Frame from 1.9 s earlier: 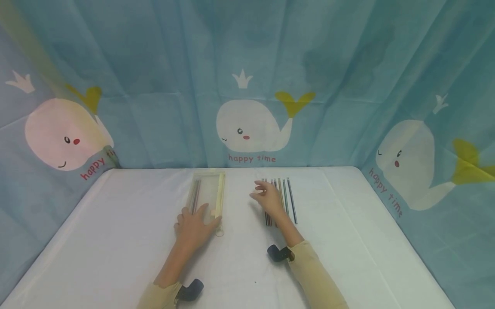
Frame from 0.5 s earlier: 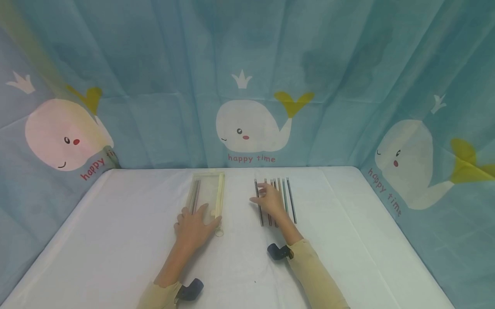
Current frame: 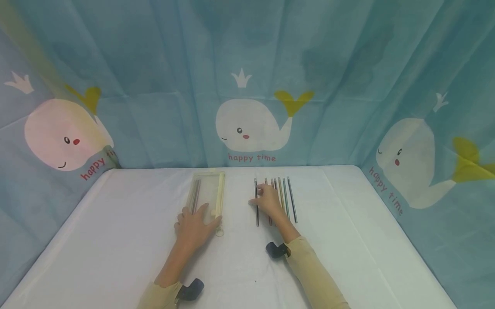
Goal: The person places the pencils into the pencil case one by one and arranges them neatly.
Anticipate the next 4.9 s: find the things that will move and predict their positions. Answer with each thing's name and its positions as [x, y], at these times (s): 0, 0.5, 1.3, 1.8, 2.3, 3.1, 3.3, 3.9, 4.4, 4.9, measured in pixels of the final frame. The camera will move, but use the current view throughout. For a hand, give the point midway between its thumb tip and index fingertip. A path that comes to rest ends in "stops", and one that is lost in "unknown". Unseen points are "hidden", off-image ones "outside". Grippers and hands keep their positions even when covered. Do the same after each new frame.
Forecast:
dark blue pencil: [257, 203] [255, 202] [256, 201] [255, 201] [254, 201] [245, 203] [241, 204] [233, 204] [227, 203] [223, 204]
right hand: [248, 195] [248, 198] [250, 194] [249, 195] [247, 195] [238, 198] [235, 198] [226, 199] [220, 198] [216, 197]

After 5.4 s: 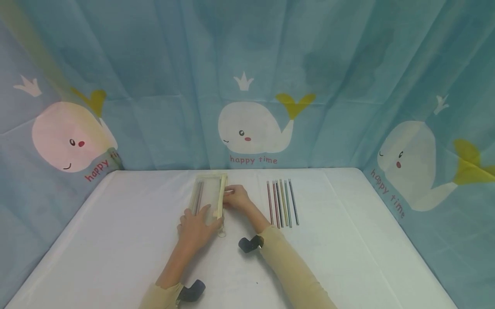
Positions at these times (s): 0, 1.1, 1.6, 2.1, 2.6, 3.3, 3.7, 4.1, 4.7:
dark blue pencil: [221, 204] [215, 203] [201, 201] stops
right hand: [216, 196] [213, 197] [216, 195] [225, 195] [234, 193] [248, 189] [255, 187] [260, 187] [260, 189]

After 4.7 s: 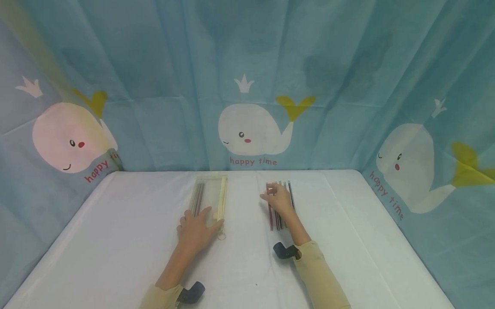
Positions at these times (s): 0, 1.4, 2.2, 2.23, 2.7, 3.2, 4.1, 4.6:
red pencil: [269, 207] [263, 207] [263, 206] [263, 206] [264, 205] [262, 203] [254, 206] [247, 209]
right hand: [260, 191] [256, 200] [258, 198] [258, 198] [258, 196] [256, 194] [248, 196] [241, 199]

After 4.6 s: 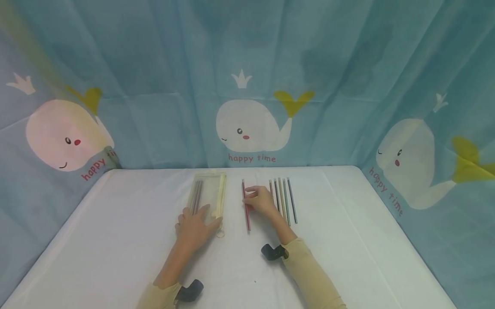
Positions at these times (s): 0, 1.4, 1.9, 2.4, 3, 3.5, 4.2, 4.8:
red pencil: [246, 207] [226, 206] [222, 205] [220, 205] [214, 203] [201, 201] stops
right hand: [239, 197] [219, 196] [216, 194] [214, 193] [212, 194] [212, 194] [223, 196] [236, 194]

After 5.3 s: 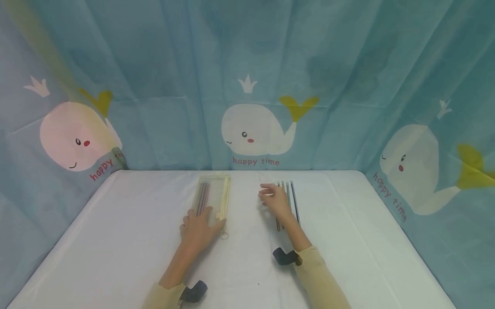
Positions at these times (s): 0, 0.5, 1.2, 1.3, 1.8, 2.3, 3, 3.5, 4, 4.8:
red pencil: [277, 207] [277, 207] [275, 208] [273, 208] [269, 209] [269, 209] [269, 208] [269, 206] [266, 206] [260, 207]
right hand: [255, 191] [266, 189] [266, 193] [265, 194] [260, 202] [260, 204] [263, 201] [263, 200] [260, 200] [253, 201]

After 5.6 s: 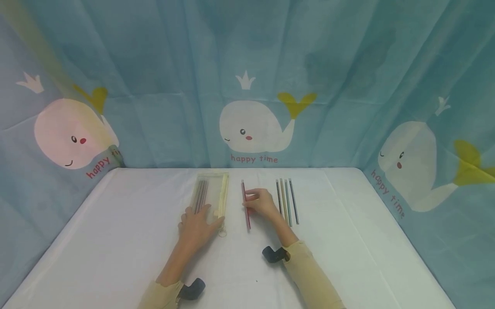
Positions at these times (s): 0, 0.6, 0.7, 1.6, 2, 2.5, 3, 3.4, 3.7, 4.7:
red pencil: [246, 206] [237, 204] [236, 204] [226, 204] [223, 205] [217, 204] [210, 201] stops
right hand: [239, 200] [230, 198] [229, 198] [219, 195] [216, 195] [214, 196] [215, 195] [224, 196] [231, 196] [250, 193]

